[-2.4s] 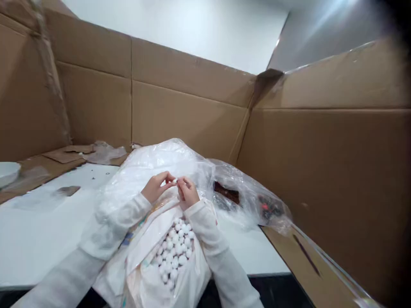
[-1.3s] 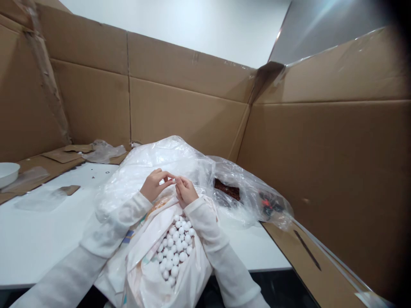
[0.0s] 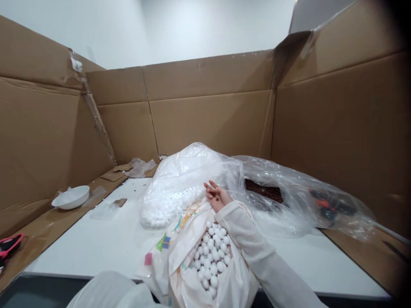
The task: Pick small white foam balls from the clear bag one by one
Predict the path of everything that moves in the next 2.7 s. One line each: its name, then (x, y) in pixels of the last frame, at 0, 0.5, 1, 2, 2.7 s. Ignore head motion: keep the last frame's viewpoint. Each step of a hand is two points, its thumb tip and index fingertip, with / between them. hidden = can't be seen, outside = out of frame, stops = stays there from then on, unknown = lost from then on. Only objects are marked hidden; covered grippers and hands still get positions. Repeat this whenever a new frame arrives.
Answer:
right hand: (211, 192)/(212, 182) (208, 188)/(210, 181) (210, 191)/(211, 182) (207, 180)/(206, 180) (209, 178)/(208, 183)

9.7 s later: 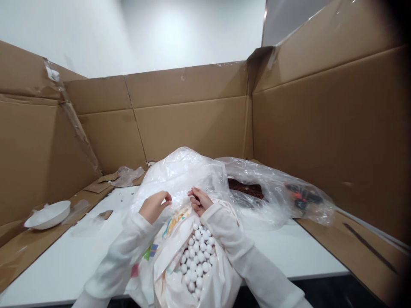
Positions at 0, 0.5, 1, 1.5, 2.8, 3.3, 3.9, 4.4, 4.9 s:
small white foam ball: (170, 201) (190, 187) (190, 190) (189, 190) (188, 187) hidden hidden hidden hidden
left hand: (170, 203)/(171, 203) (189, 187)/(190, 186) (188, 190)/(190, 189) (187, 190)/(189, 189) (185, 187)/(186, 186) (175, 193)/(180, 195) (179, 190)/(179, 192) (183, 184)/(187, 189) (189, 189)/(190, 187)
right hand: (191, 186)/(194, 190) (192, 184)/(195, 191) (191, 184)/(192, 190) (189, 185)/(195, 199) (191, 184)/(188, 191) (195, 196)/(195, 188) (198, 186)/(197, 191) (193, 190)/(194, 191) (195, 182)/(193, 187)

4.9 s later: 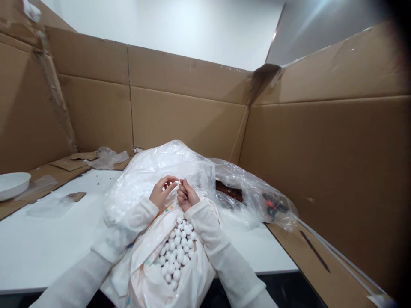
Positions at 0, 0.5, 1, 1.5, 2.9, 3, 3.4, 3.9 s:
small white foam ball: (178, 182) (179, 183) (177, 182) (178, 186) (175, 183) (175, 183) (172, 180) (179, 224)
left hand: (177, 183)/(178, 181) (177, 184)/(177, 182) (177, 183)/(177, 182) (179, 188)/(175, 187) (176, 184)/(172, 185) (176, 184)/(173, 184) (174, 182)/(175, 179) (177, 219)/(183, 219)
right hand: (184, 177)/(182, 181) (185, 178)/(184, 186) (184, 178)/(180, 183) (182, 178)/(184, 185) (180, 180)/(178, 183) (179, 180)/(177, 183) (192, 177)/(188, 186) (186, 178)/(186, 181)

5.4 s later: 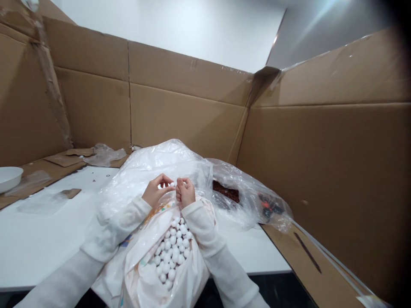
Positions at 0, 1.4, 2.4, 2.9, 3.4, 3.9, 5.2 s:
left hand: (175, 187)/(171, 185) (175, 187)/(171, 189) (175, 186)/(171, 188) (176, 185)/(175, 182) (173, 185)/(172, 185) (185, 204)/(185, 208) (170, 178)/(173, 178)
right hand: (179, 176)/(182, 183) (183, 177)/(178, 184) (180, 178)/(178, 186) (186, 175)/(179, 181) (188, 174)/(182, 181) (189, 184)/(193, 179) (181, 181)/(184, 179)

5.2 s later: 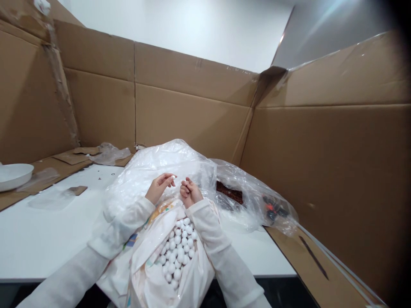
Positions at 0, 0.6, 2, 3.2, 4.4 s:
small white foam ball: (173, 177) (176, 180) (177, 182) (178, 185) hidden
left hand: (174, 178)/(176, 178) (177, 182)/(178, 179) (178, 184)/(178, 181) (179, 187)/(176, 187) (178, 205)/(180, 203)

